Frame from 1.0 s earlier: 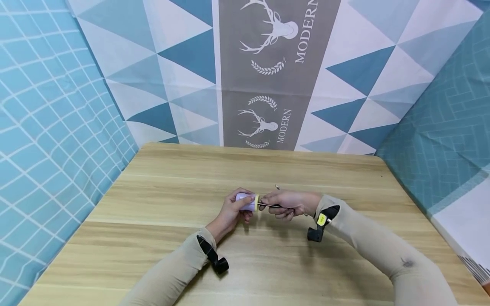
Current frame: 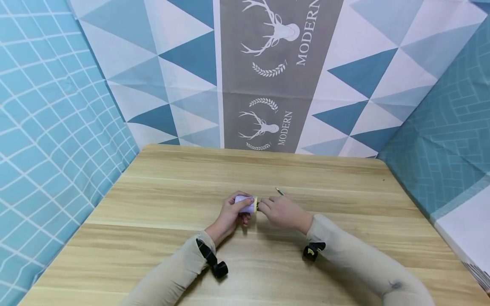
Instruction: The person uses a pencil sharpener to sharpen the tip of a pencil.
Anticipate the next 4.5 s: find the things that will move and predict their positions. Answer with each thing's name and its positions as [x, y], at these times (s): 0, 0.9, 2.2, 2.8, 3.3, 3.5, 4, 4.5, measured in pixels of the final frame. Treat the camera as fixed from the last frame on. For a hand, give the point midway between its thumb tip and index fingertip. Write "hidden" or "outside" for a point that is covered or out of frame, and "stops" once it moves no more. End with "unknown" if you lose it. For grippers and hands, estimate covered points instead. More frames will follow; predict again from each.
black pencil: [260, 206] [272, 208] [259, 205] [266, 206] [272, 207] [273, 207] [270, 206] [275, 209]

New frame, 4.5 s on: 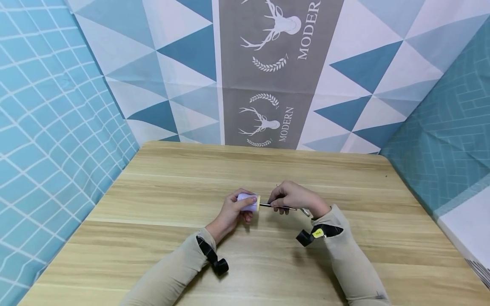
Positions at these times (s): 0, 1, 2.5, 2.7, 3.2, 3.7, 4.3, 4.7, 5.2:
black pencil: [276, 207] [283, 209] [310, 175] [312, 178] [313, 190] [312, 190] [307, 183] stops
green pencil: [305, 212] [305, 212] [305, 212] [305, 212] [305, 212] [305, 212] [305, 212] [305, 212] [292, 199]
right hand: [267, 208] [277, 211] [309, 176] [311, 179] [310, 190] [310, 191] [309, 183] [292, 196] [289, 203]

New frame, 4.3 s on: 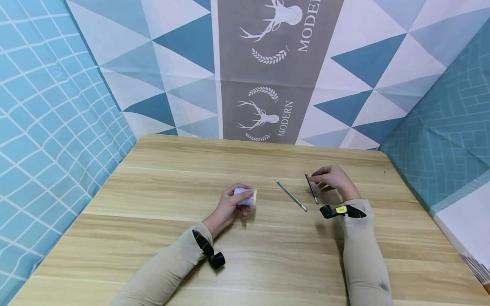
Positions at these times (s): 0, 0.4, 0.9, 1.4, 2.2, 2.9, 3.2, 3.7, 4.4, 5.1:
green pencil: [291, 195] [291, 195] [290, 196] [292, 184] [283, 201] [273, 202] [270, 202] [264, 198] [260, 198] [256, 203]
right hand: [308, 179] [290, 191] [287, 199] [290, 185] [281, 203] [269, 202] [266, 202] [262, 195] [260, 197] [262, 205]

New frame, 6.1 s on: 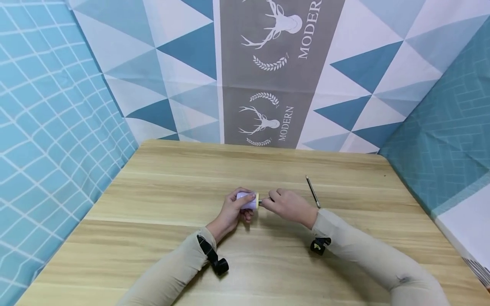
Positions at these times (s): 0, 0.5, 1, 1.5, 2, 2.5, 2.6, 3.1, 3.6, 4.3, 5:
green pencil: [262, 203] [265, 203] [275, 205] [271, 202] [264, 201] [265, 201] [264, 201] [272, 203] [265, 202] stops

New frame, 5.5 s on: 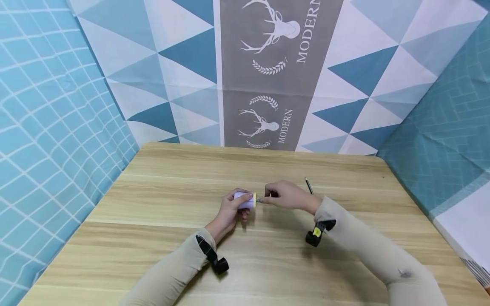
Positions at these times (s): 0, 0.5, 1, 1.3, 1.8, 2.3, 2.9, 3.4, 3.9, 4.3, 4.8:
green pencil: [261, 201] [263, 201] [261, 201] [263, 201] [274, 205] [268, 201] [264, 202] [265, 203] [271, 204] [263, 202] [262, 202]

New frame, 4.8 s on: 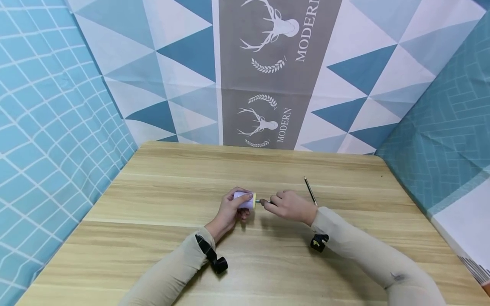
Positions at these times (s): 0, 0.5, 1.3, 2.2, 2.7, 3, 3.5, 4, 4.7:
green pencil: [261, 201] [264, 203] [271, 204] [265, 205] [266, 204] [272, 205] [264, 201] stops

